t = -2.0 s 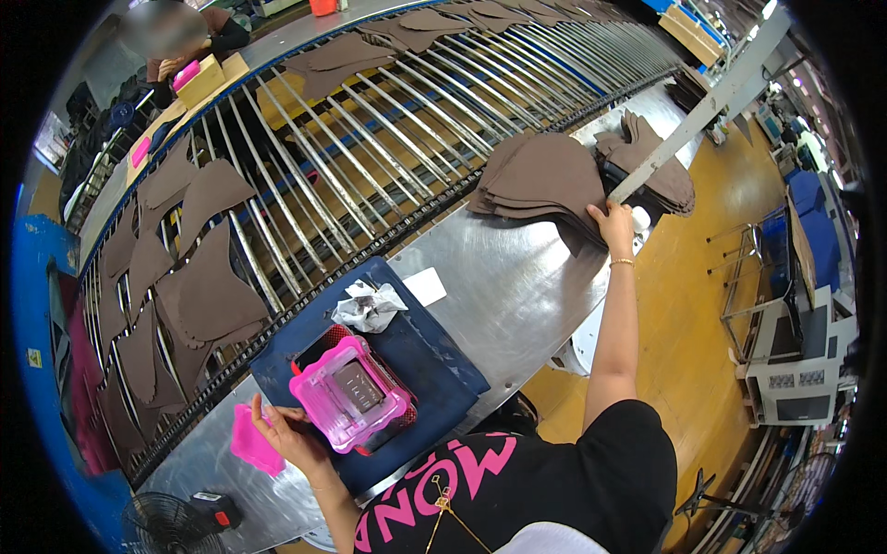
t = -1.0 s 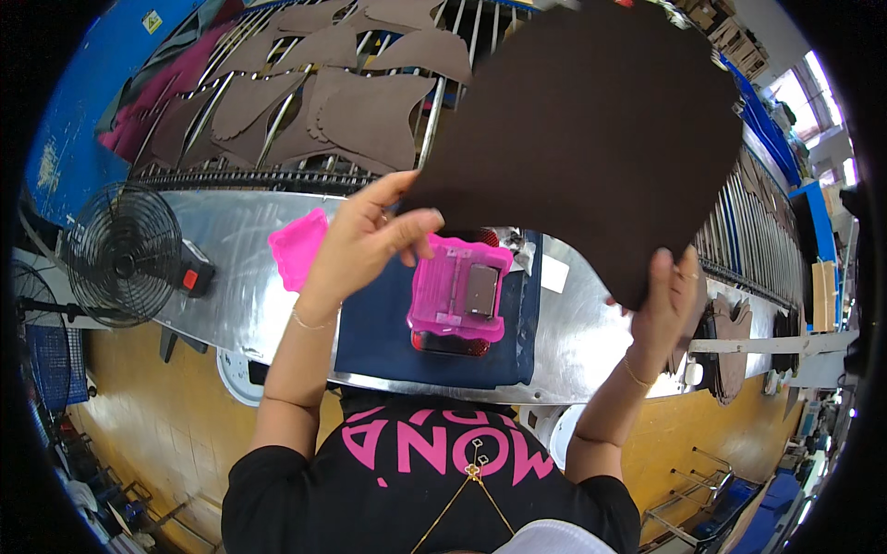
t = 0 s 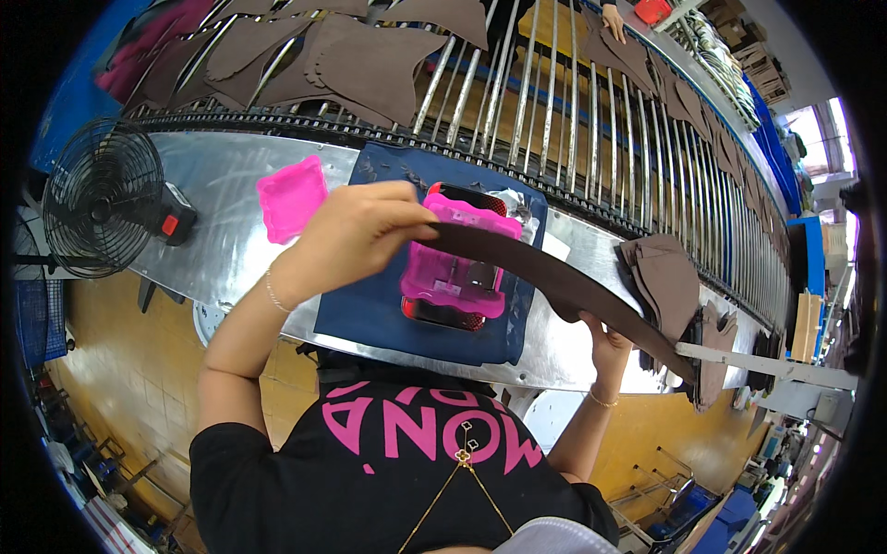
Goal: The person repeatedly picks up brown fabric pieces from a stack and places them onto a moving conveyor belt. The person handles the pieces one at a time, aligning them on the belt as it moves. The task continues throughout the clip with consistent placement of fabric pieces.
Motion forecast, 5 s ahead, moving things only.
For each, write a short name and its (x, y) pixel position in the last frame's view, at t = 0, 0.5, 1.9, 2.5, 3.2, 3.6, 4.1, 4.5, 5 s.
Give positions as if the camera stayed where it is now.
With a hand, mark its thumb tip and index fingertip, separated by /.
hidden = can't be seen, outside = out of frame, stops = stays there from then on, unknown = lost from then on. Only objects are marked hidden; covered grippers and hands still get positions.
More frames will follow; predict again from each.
brown fabric piece: (568, 284) (679, 188) (479, 102) stops
brown fabric piece: (667, 280) (667, 280) (685, 287) (513, 109) (570, 271) (688, 297) (576, 65) (469, 84) (450, 88)
left hand: (420, 232)/(426, 222) (508, 189)/(510, 165) (347, 167)/(353, 144) (296, 122)/(298, 108) (416, 221)/(420, 216) (569, 228)/(565, 222) outside (312, 90)/(304, 52) (327, 132)/(317, 88)
right hand: (584, 314)/(585, 304) (697, 271)/(697, 259) (688, 327)/(699, 322) (563, 230)/(575, 211) (587, 306)/(588, 295) (686, 341)/(684, 342) (608, 144)/(610, 143) (503, 125)/(507, 120) (631, 195)/(627, 193)

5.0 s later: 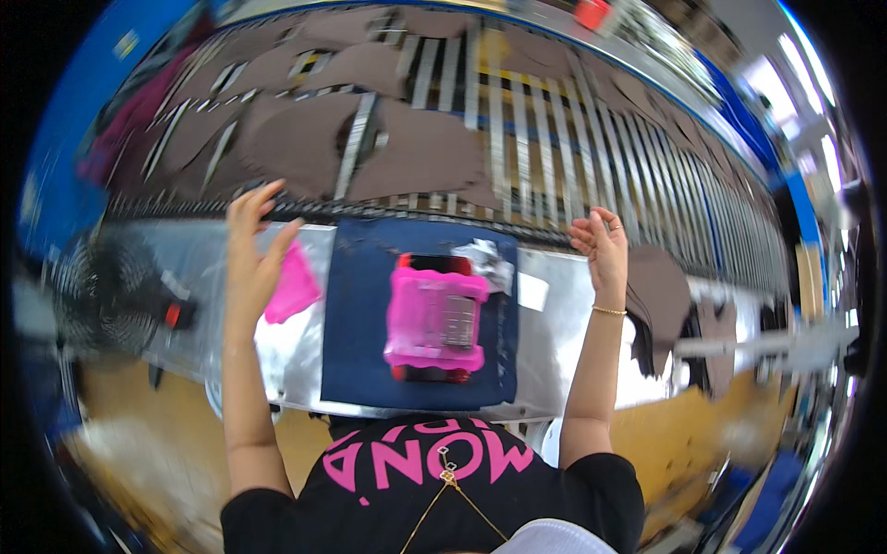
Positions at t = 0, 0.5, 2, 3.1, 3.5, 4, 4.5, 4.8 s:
brown fabric piece: (657, 294) (657, 294) (448, 260) (554, 321) (663, 262) (436, 112) (409, 143) (407, 176)
brown fabric piece: hidden hidden hidden (641, 290) (648, 289) (653, 288) (652, 288) (678, 280)
left hand: (296, 224)/(280, 184) (322, 222)/(313, 182) (284, 267)/(284, 255) (421, 306)/(421, 296) (592, 265)/(566, 253) (402, 130)/(397, 115) (381, 150)/(368, 152) (374, 162)/(365, 156)
right hand: (598, 215)/(596, 213) (659, 331)/(673, 340) (511, 306)/(509, 291) (594, 348)/(593, 334) (713, 338)/(709, 333) (663, 328)/(674, 335) (665, 331)/(684, 336) (688, 317)/(699, 309)

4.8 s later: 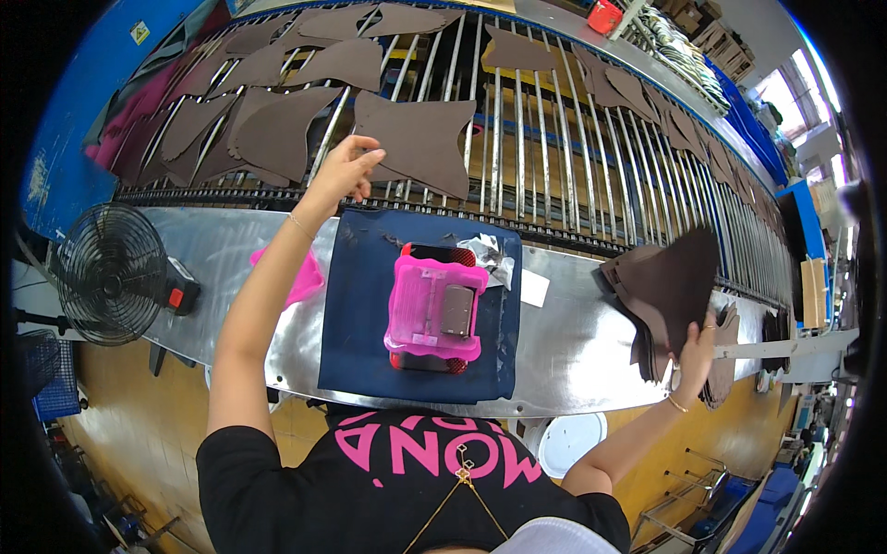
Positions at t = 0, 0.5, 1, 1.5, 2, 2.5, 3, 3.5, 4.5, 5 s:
brown fabric piece: (679, 284) (492, 152) (444, 220) (616, 353) (623, 277) (398, 109) (389, 123) (370, 125) stops
brown fabric piece: hidden (617, 323) (617, 323) (617, 323) (617, 323) (617, 323) (656, 288) (695, 292) (451, 198) (594, 332)
left hand: (382, 154)/(373, 148) (288, 165)/(298, 150) (289, 260)/(291, 258) (476, 320)/(485, 307) (574, 250)/(578, 227) (362, 133)/(364, 131) (351, 143)/(353, 142) (343, 143)/(327, 132) (271, 241)/(271, 233) (460, 305)/(466, 293)
right hand: (688, 320)/(699, 313) (540, 266)/(561, 261) (522, 306)/(513, 297) (663, 364)/(656, 358) (722, 292)/(717, 260) (682, 331)/(696, 320) (663, 338)/(676, 346) (682, 336)/(694, 327) (495, 300)/(495, 291) (634, 355)/(633, 350)

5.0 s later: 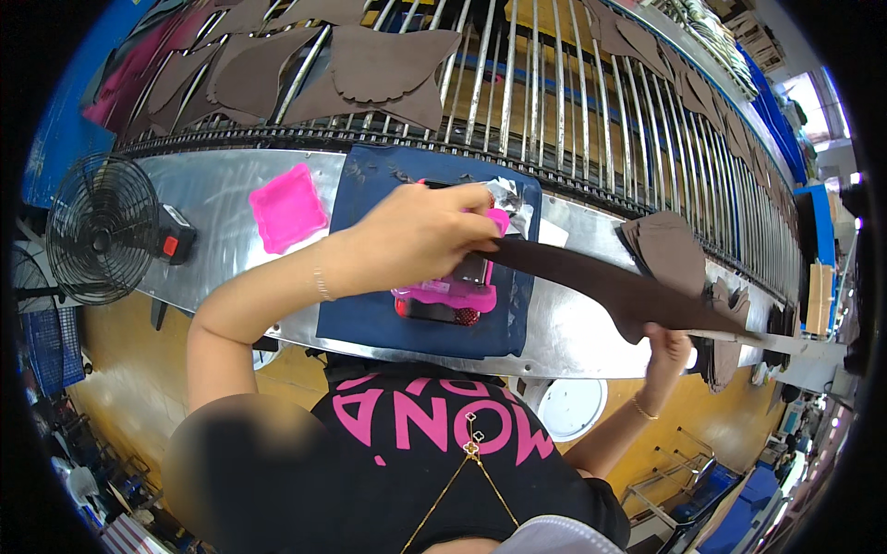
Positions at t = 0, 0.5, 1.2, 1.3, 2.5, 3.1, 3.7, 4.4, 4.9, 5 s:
brown fabric piece: (624, 294) (588, 103) (529, 136) stops
brown fabric piece: (669, 249) (669, 249) (669, 249) (684, 264) (460, 90) (567, 276) (716, 199) (483, 79) (478, 90) (478, 90)
left hand: (476, 251)/(483, 239) (413, 103)/(420, 71) (316, 146)/(318, 120) (322, 143)/(325, 118) (228, 144)/(231, 137) (431, 226)/(435, 217) (599, 62)/(598, 19) (264, 140)/(240, 110) (308, 132)/(296, 98) (321, 132)/(309, 97)
right hand: (650, 324)/(649, 318) (632, 170)/(636, 162) (671, 283)/(683, 297) (671, 297)/(681, 314) (482, 227)/(491, 217) (609, 304)/(605, 295) (746, 257)/(746, 257) (519, 108)/(527, 107) (688, 291)/(692, 298) (678, 306)/(685, 315)

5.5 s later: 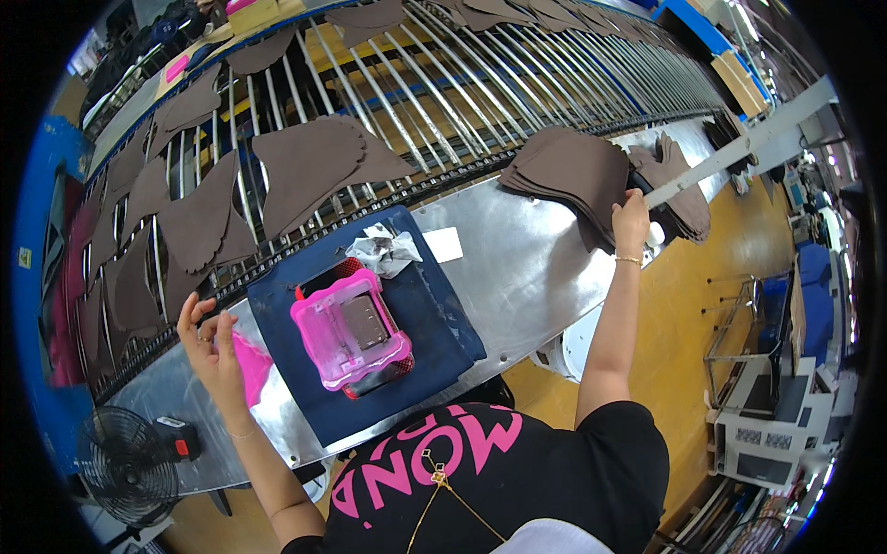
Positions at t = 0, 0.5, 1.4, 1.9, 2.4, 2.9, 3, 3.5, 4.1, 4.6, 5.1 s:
brown fabric piece: (582, 172) (493, 81) (329, 271) (540, 213) (354, 96) (305, 153) (310, 154) (243, 200) stops
brown fabric piece: hidden (514, 216) (514, 216) (514, 216) (514, 216) (563, 162) (571, 162) (133, 178) (236, 235) (326, 349) (465, 186)
left hand: (223, 317)/(195, 295) (268, 297)/(238, 260) (241, 356)/(233, 350) (411, 296)/(401, 278) (288, 124)/(283, 122) (276, 183)/(263, 182) (280, 179)/(263, 184) (289, 210)/(267, 176) (157, 375)/(158, 364) (323, 333)/(323, 321) (446, 204)/(439, 124)
right hand: (622, 205)/(632, 194) (591, 153)/(580, 141) (446, 275)/(441, 268) (635, 235)/(636, 227) (609, 195)/(627, 181) (609, 215)/(637, 204) (618, 216)/(636, 204) (589, 160)/(588, 144) (365, 305)/(361, 295) (514, 265)/(508, 258) (655, 155)/(653, 144)

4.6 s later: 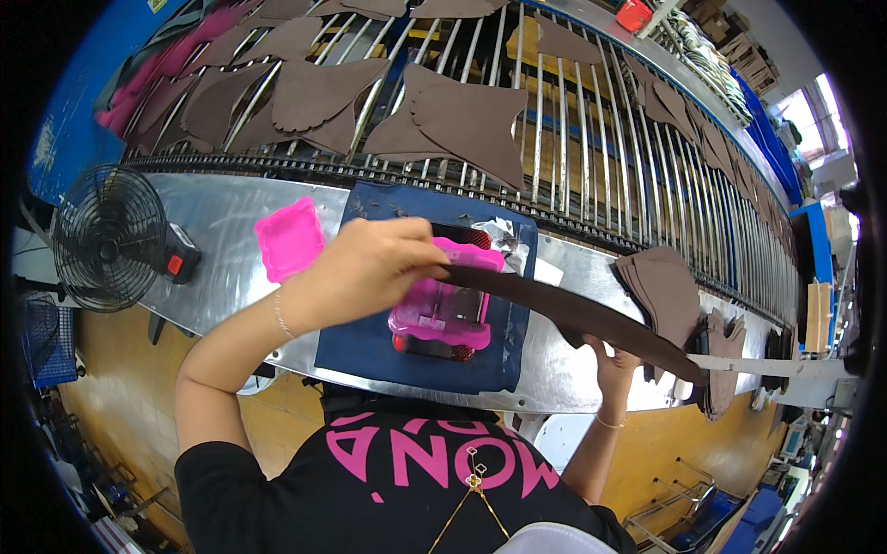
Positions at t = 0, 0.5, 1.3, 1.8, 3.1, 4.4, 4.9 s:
brown fabric piece: (575, 312) (692, 275) (461, 90) (455, 97) stops
brown fabric piece: (664, 288) (664, 288) (665, 301) (670, 305) (484, 168) (573, 171) (573, 171)
left hand: (430, 276)/(440, 266) (629, 261)/(666, 203) (436, 122)/(425, 122) (415, 143)/(401, 138) (284, 214)/(285, 206) (310, 198)/(304, 152) (340, 176)/(341, 137)
right hand: (590, 336)/(592, 328) (749, 331)/(754, 323) (665, 355)/(671, 367) (676, 352)/(687, 356) (520, 297)/(520, 291) (628, 204)/(636, 198) (661, 342)/(676, 359)

